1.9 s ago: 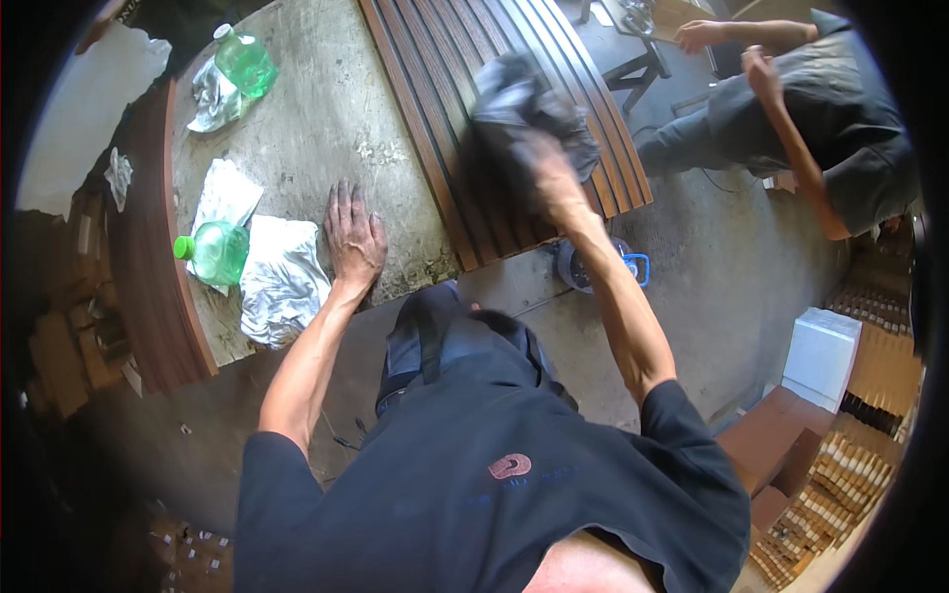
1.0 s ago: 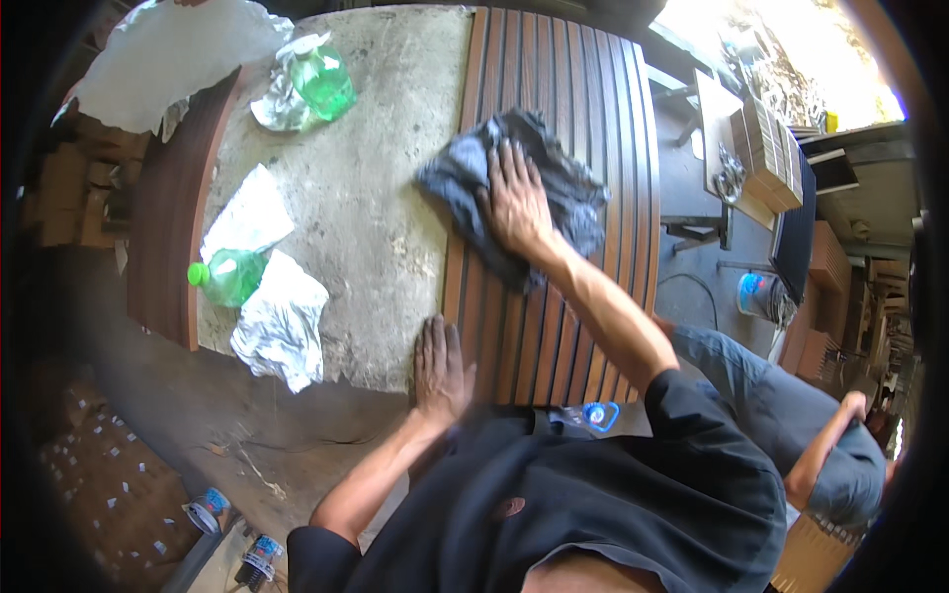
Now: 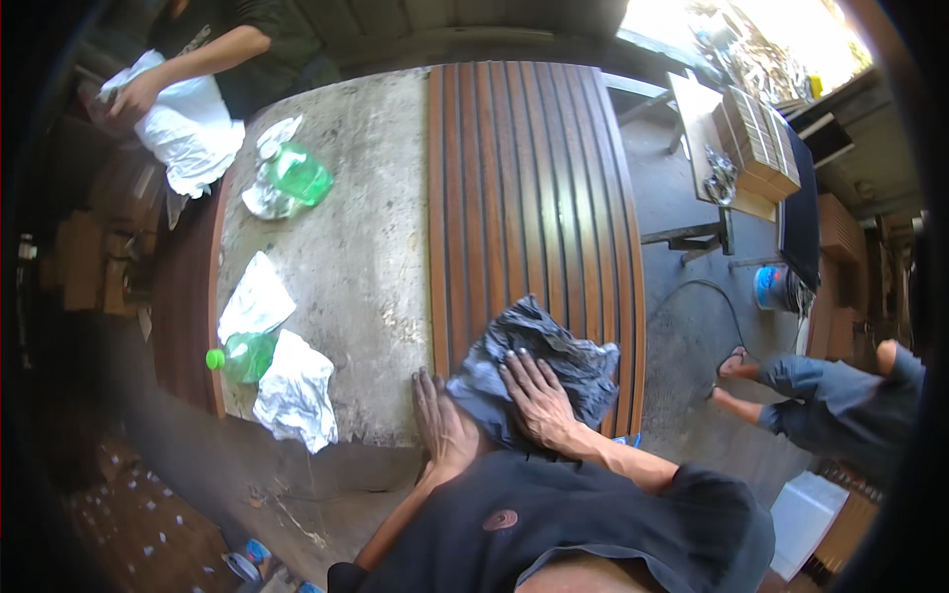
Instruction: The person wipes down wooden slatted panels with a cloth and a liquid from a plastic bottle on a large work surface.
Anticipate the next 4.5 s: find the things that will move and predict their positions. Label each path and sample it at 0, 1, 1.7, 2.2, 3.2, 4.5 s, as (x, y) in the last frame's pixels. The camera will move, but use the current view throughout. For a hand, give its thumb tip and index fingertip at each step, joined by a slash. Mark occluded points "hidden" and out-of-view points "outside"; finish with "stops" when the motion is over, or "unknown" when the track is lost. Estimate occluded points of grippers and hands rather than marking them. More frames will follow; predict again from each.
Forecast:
dark gray cloth: (534, 374) (567, 240) (574, 114) (594, 241) (528, 384) (501, 308)
right hand: (516, 398)/(505, 364) (548, 248)/(554, 210) (566, 98)/(579, 80) (589, 235)/(597, 202) (493, 410)/(487, 377) (477, 331)/(463, 295)

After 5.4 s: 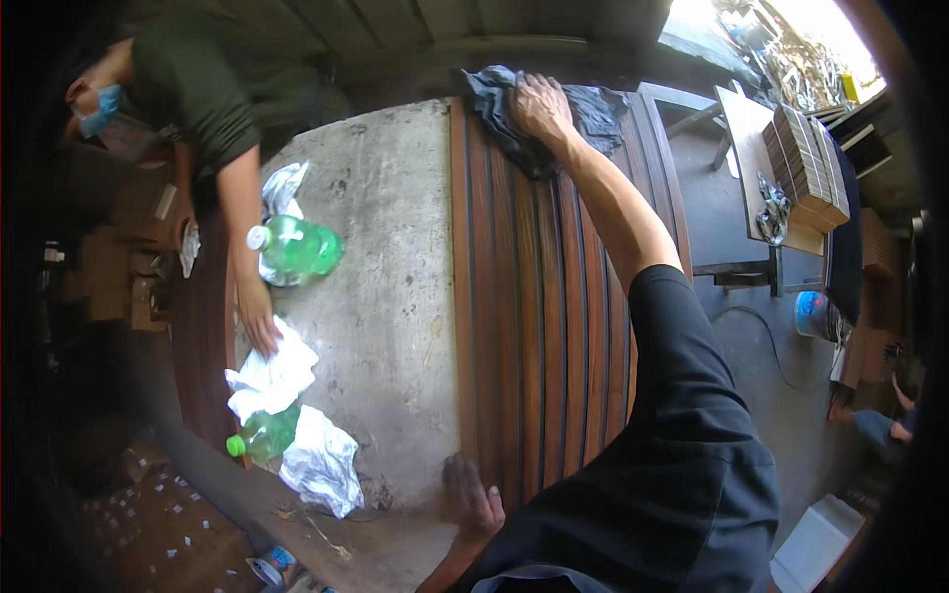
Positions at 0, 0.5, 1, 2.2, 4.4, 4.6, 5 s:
dark gray cloth: (541, 116) (543, 408) (523, 318) (568, 477) (648, 509) (515, 480) (497, 463)
left hand: (490, 484)/(468, 459) (486, 465)/(458, 437) (498, 476)/(473, 445) (484, 468)/(442, 437) (482, 468)/(471, 446) (482, 474)/(469, 451) (475, 463)/(461, 436)
right hand: (511, 88)/(519, 71) (524, 433)/(502, 403) (498, 320)/(483, 281) (538, 501)/(532, 476) (654, 515)/(649, 493) (525, 486)/(527, 460) (499, 468)/(488, 440)

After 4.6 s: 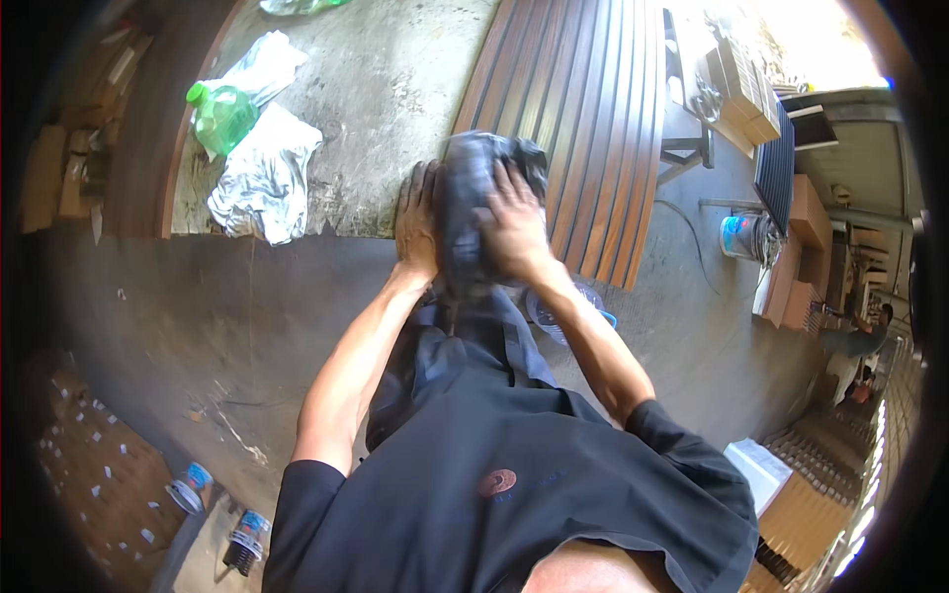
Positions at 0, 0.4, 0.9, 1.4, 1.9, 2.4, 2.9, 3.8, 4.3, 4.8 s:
dark gray cloth: (486, 205) (469, 178) (464, 129) (462, 72) (465, 68) (467, 72) (488, 79) (520, 154) (533, 168) (540, 177)
left hand: (447, 203)/(438, 170) (439, 194)/(427, 166) (445, 206)/(430, 177) (450, 205)/(433, 173) (446, 204)/(429, 173) (445, 194)/(425, 164) (454, 204)/(430, 163) (442, 217)/(431, 173) (444, 169)/(424, 134) (421, 171)/(407, 138)
right hand: (499, 209)/(501, 178) (470, 188)/(465, 144) (469, 123)/(467, 82) (468, 71)/(461, 40) (460, 70)/(460, 38) (456, 67)/(465, 34) (482, 82)/(477, 48) (546, 148)/(547, 114) (541, 159)/(541, 122) (540, 178)/(549, 141)

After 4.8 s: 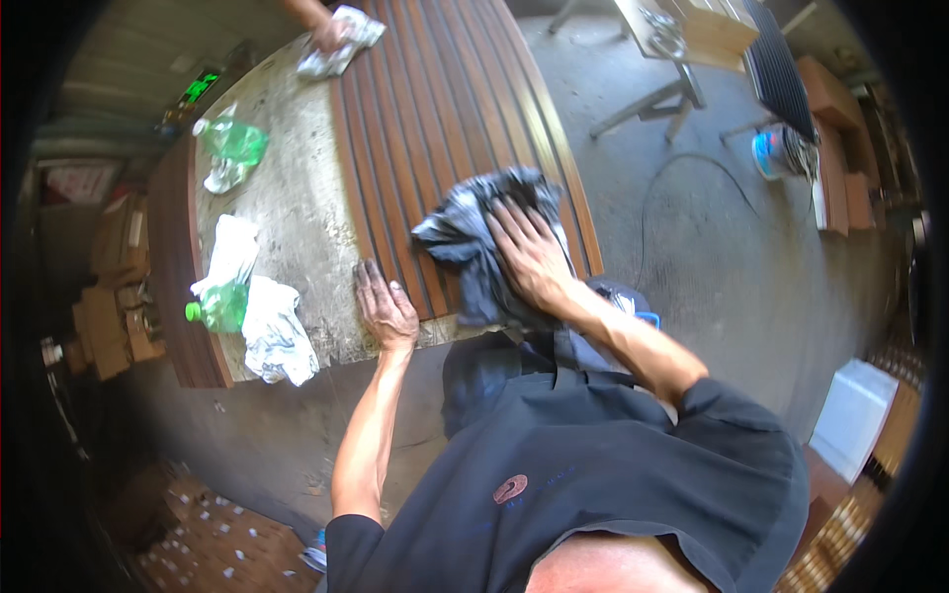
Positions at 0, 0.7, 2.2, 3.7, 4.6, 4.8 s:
dark gray cloth: (497, 245) (525, 129) (557, 255) (443, 163) (380, 157) (386, 202)
left hand: (393, 280)/(370, 257) (398, 276)/(377, 252) (393, 279)/(371, 256) (405, 276)/(377, 256) (425, 309)/(389, 287) (423, 315)/(389, 293)
right hand: (500, 244)/(491, 205) (536, 127)/(531, 94) (568, 250)/(563, 210) (447, 165)/(426, 133) (376, 149)/(355, 129) (389, 203)/(362, 182)

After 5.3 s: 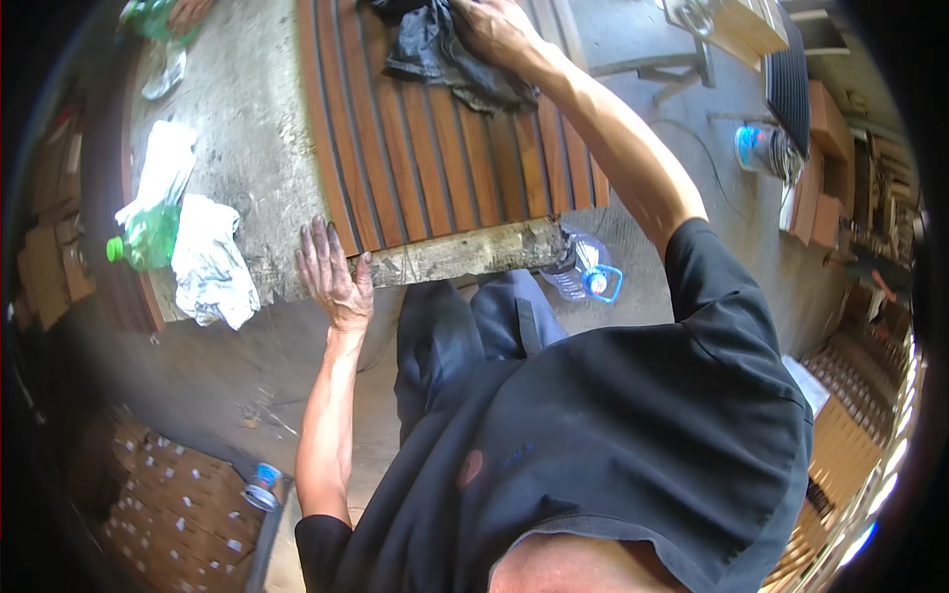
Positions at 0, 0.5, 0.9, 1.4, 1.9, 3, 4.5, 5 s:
dark gray cloth: (452, 47) (668, 231) (557, 196) (565, 194) (590, 172) (478, 70) outside (445, 185)
left hand: (370, 246)/(334, 215) (364, 245)/(330, 218) (383, 205)/(355, 167) (379, 210)/(356, 170) (376, 211)/(352, 172) (380, 201)/(354, 163) (390, 217)/(362, 176) (406, 190)/(368, 154)
right hand: (463, 19)/outside (659, 194)/(652, 179) (517, 182)/(521, 140) (531, 189)/(528, 149) (543, 165)/(545, 123) (470, 70)/(461, 30) outside (523, 127)/(494, 120)

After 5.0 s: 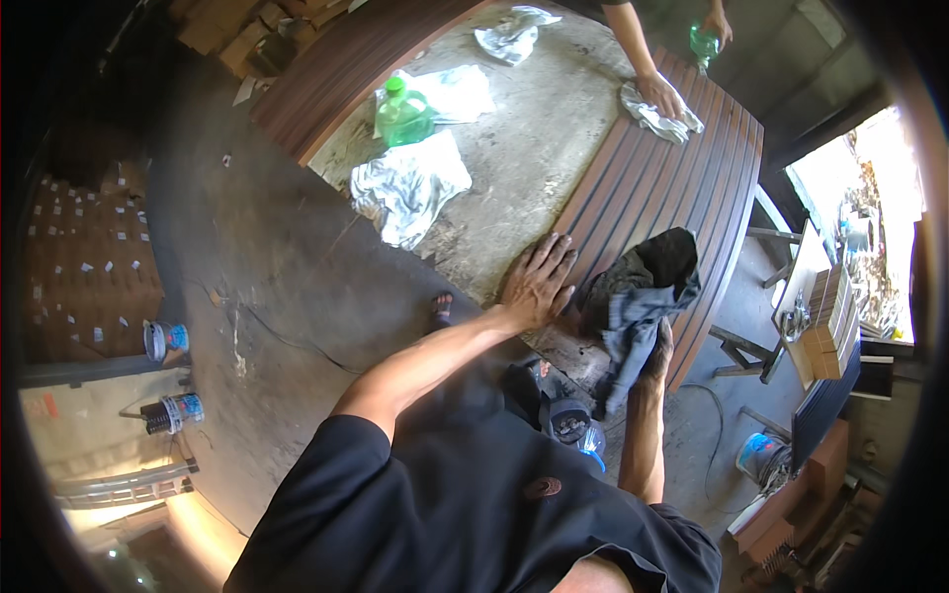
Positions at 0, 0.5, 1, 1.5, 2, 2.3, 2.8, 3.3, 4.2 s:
dark gray cloth: (641, 304) (519, 165) (489, 124) (489, 124) (526, 150) (523, 158) (495, 152) stops
stained white cloth: (409, 187) (409, 187) (442, 195) (484, 236) (538, 342) (566, 389) (599, 414) (598, 413) (621, 315)
green plastic bottle with green cap: (405, 116) (405, 116) (405, 116) (405, 116) (405, 116) (405, 116) (405, 116) (411, 127) (570, 283)
left hand: (569, 287)/(570, 246) (406, 219)/(413, 210) (412, 194)/(402, 176) (435, 216)/(451, 209) (544, 187)/(565, 152) (522, 191)/(551, 181) (399, 158)/(386, 139) (419, 142)/(415, 121) (535, 261)/(571, 238)
right hand: (657, 313)/(644, 295) (584, 191)/(568, 181) (445, 282)/(446, 281) (436, 271)/(437, 264) (534, 335)/(530, 320) (551, 382)/(550, 366) (604, 400)/(604, 383) (596, 394)/(597, 374) (626, 327)/(619, 306)

